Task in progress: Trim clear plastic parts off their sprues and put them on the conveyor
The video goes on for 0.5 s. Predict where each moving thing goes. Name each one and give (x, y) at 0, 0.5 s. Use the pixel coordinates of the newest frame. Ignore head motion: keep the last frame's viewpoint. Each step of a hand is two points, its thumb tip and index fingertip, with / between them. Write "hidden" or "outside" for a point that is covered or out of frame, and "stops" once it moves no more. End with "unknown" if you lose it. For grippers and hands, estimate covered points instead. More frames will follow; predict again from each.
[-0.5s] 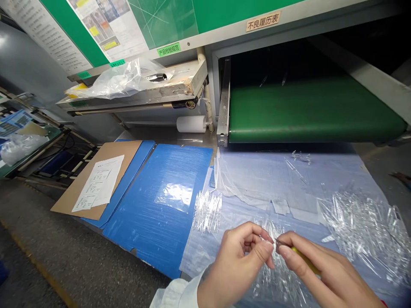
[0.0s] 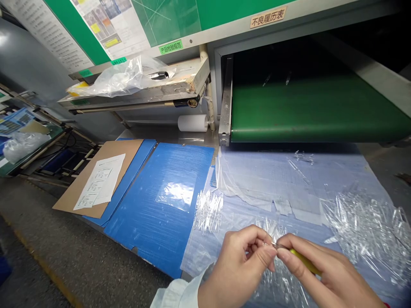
bunch of clear plastic parts: (262, 246) (247, 257)
left hand: (277, 247)/(277, 255) (277, 258)/(274, 270)
right hand: (279, 253)/(283, 270) (336, 220)/(330, 226)

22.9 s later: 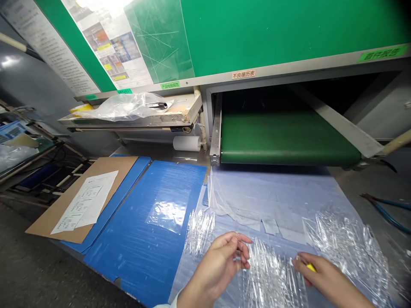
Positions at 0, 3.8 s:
left hand: (241, 234)/(249, 241) (263, 269)/(263, 279)

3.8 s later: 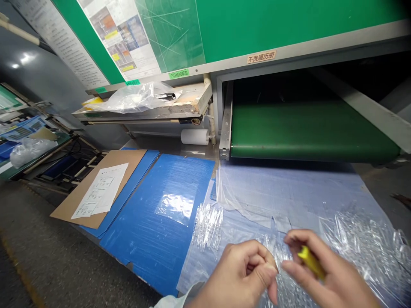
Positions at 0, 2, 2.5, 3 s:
bunch of clear plastic sticks: hidden (319, 279) (326, 305) outside
left hand: (279, 268)/(278, 278) (347, 280)/(344, 283) outside outside

